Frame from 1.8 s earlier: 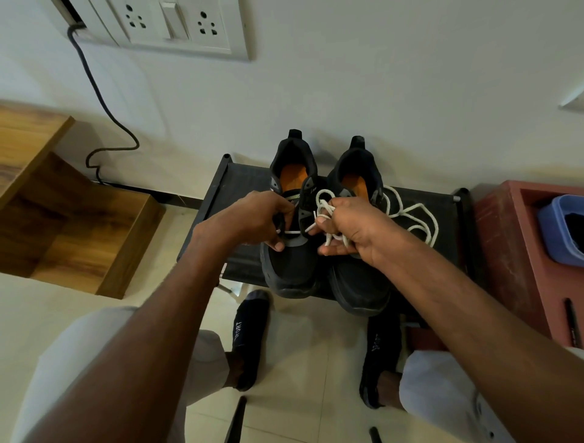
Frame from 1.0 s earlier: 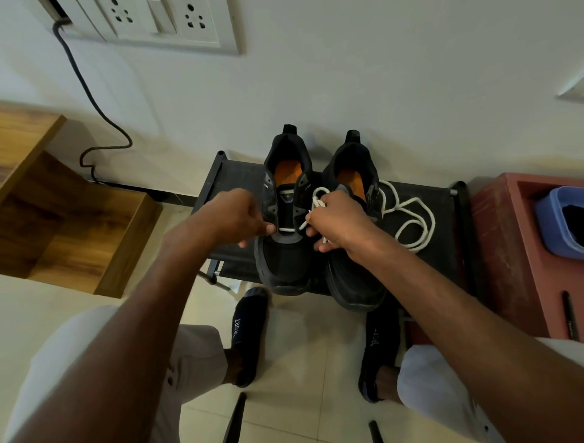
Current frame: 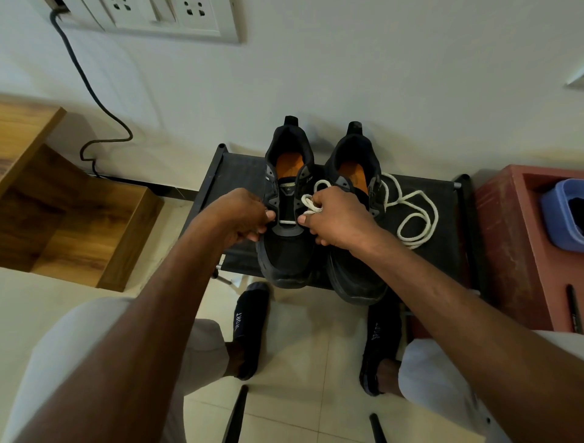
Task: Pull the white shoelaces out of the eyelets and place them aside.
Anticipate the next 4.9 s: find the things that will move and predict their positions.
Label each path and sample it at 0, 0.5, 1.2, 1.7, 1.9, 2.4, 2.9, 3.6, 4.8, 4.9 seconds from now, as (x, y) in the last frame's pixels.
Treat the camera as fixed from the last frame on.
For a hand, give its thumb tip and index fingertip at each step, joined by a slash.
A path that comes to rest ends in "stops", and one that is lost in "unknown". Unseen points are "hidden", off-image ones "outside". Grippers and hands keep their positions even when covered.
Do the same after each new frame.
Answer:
black shoe with orange insole: (287, 205) (290, 205) (291, 207) (291, 206) (291, 207) (288, 207) (298, 206) (307, 214) (303, 211) (301, 211)
white shoelace: (310, 202) (314, 201) (315, 200) (315, 199) (315, 199) (314, 193) (356, 170) (373, 144) (423, 222) (423, 222)
left hand: (273, 215)/(270, 222) (274, 218)/(271, 225) (266, 223)/(299, 198) (269, 216)/(289, 208) (269, 218)/(285, 212) (278, 225)/(284, 211) (299, 221)/(295, 196) (357, 112)/(365, 109) (312, 204)/(297, 172) (308, 198)/(293, 177)
right hand: (299, 216)/(305, 209) (316, 216)/(313, 205) (317, 216)/(315, 200) (317, 213)/(313, 205) (318, 213)/(316, 202) (312, 198)/(316, 194) (349, 133)/(342, 141) (371, 178)/(366, 166) (346, 218)/(347, 176) (342, 222)/(350, 197)

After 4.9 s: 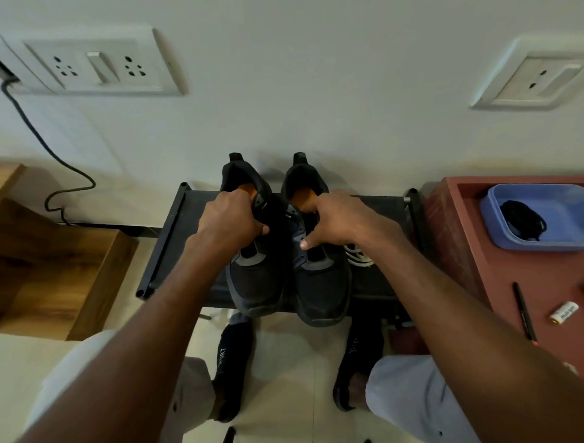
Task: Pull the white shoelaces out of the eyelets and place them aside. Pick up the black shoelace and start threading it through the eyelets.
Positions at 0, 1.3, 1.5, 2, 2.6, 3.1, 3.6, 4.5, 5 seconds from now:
black shoe with orange insole: (254, 241) (244, 231) stops
black shoe with orange insole: (315, 245) (296, 239) stops
black shoelace: (522, 219) (522, 219) (522, 219) (507, 214) (534, 184) (435, 173) (338, 202) (296, 186) (295, 197)
left hand: (264, 227)/(248, 208) (374, 182)/(373, 175) (428, 193)/(432, 177) (533, 260)/(538, 228) (514, 249)/(514, 217) (411, 193)/(443, 176) (336, 181)/(339, 148) (287, 158)/(299, 147) (272, 185)/(291, 170)
right hand: (297, 247)/(305, 222) (419, 173)/(407, 176) (478, 178)/(458, 176) (545, 217)/(543, 228) (566, 195)/(563, 205) (484, 151)/(471, 166) (358, 171)/(347, 173) (308, 225)/(303, 205) (322, 225)/(323, 226)

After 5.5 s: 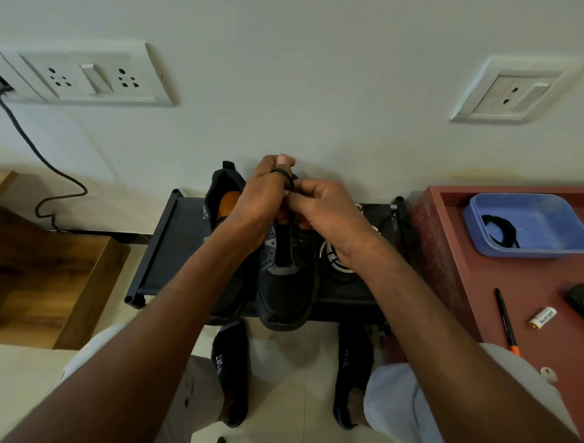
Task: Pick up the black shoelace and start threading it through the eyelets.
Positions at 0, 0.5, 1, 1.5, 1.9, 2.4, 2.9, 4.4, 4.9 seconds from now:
black shoelace: (287, 181) (244, 215) (221, 238) (227, 256) (230, 255) (227, 257) (224, 259) (200, 225) (218, 237)
left hand: (284, 168)/(295, 167) (205, 223)/(224, 225) (217, 257)/(226, 243) (211, 260)/(221, 260) (213, 260)/(222, 261) (215, 262)/(225, 259) (215, 264)/(229, 257) (187, 221)/(189, 225) (189, 244)/(221, 222)
right hand: (284, 195)/(275, 198) (266, 224)/(257, 218) (226, 229)/(229, 246) (236, 251)/(229, 248) (238, 251)/(237, 251) (238, 251)/(233, 255) (233, 255)/(225, 239) (222, 222)/(209, 220) (224, 239)/(219, 233)

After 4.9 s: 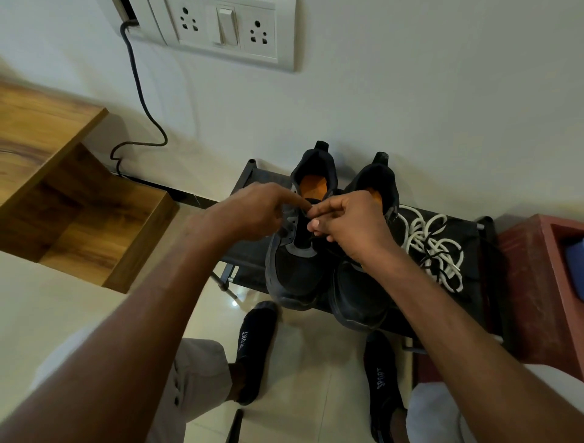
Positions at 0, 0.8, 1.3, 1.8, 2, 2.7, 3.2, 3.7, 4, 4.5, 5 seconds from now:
black shoelace: (312, 219) (303, 229) (303, 233) (304, 231) (303, 232) (304, 232) (300, 230) (298, 233) (297, 233) (290, 233) (291, 233)
left hand: (278, 219)/(312, 203) (268, 229)/(298, 212) (275, 230)/(299, 216) (272, 229)/(299, 218) (275, 228)/(299, 218) (270, 226)/(299, 219) (274, 226)/(297, 218) (271, 229)/(286, 201) (270, 237)/(275, 220) (274, 235)/(276, 236) (284, 247)/(281, 237)
right hand: (314, 222)/(310, 215) (300, 225)/(301, 224) (298, 233)/(295, 229) (302, 230)/(299, 233) (301, 229)/(297, 230) (301, 231)/(300, 233) (298, 235)/(296, 236) (296, 234)/(295, 226) (297, 235)/(290, 233) (298, 233)/(296, 221) (296, 244)/(293, 233)

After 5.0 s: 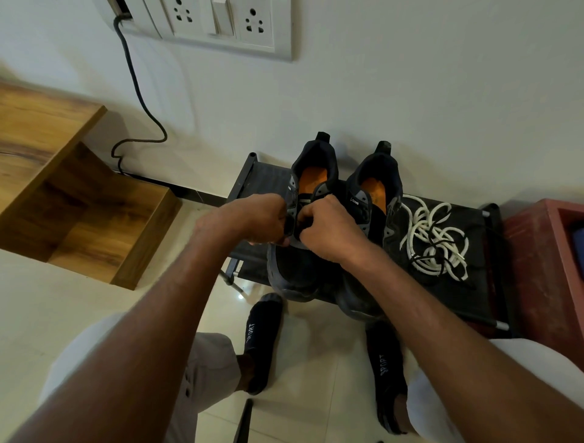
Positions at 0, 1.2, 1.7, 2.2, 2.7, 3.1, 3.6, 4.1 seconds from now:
black shoe with orange insole: (301, 217) (306, 219) (305, 216) (302, 207) (295, 211) (295, 212) stops
black shoelace: (294, 226) (289, 215) (292, 208) (296, 227) (289, 223) (277, 190) (293, 229) (302, 229)
left hand: (287, 239)/(284, 229) (282, 197)/(276, 205) (284, 182)/(284, 190) (296, 226)/(288, 215) (288, 217)/(274, 215) (267, 137)/(265, 143) (290, 212)/(276, 212) (290, 227)/(267, 223)
right hand: (299, 236)/(296, 225) (302, 258)/(313, 222) (299, 251)/(318, 220) (306, 245)/(311, 214) (317, 233)/(302, 185) (295, 235)/(301, 187) (302, 234)/(297, 184) (301, 231)/(294, 190)

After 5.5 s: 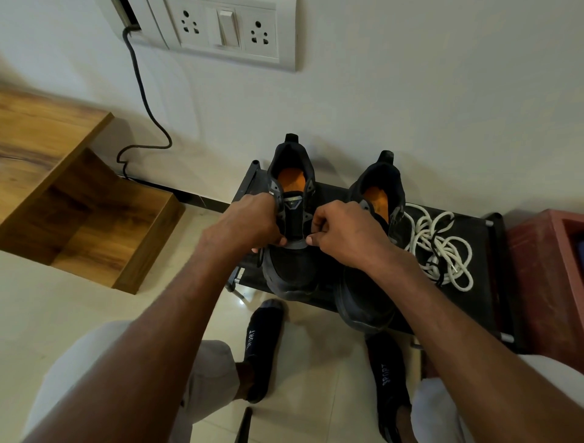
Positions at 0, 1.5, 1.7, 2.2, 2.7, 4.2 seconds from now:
black shoelace: (297, 237) (296, 176) (320, 154) (377, 10) (343, 191) (306, 127)
left hand: (286, 241)/(272, 228) (296, 129)/(292, 161) (306, 54)/(312, 106) unknown
right hand: (304, 238)/(312, 233) (313, 142)/(299, 165) (339, 81)/(313, 107) outside (335, 132)/(327, 139) (356, 93)/(337, 96)

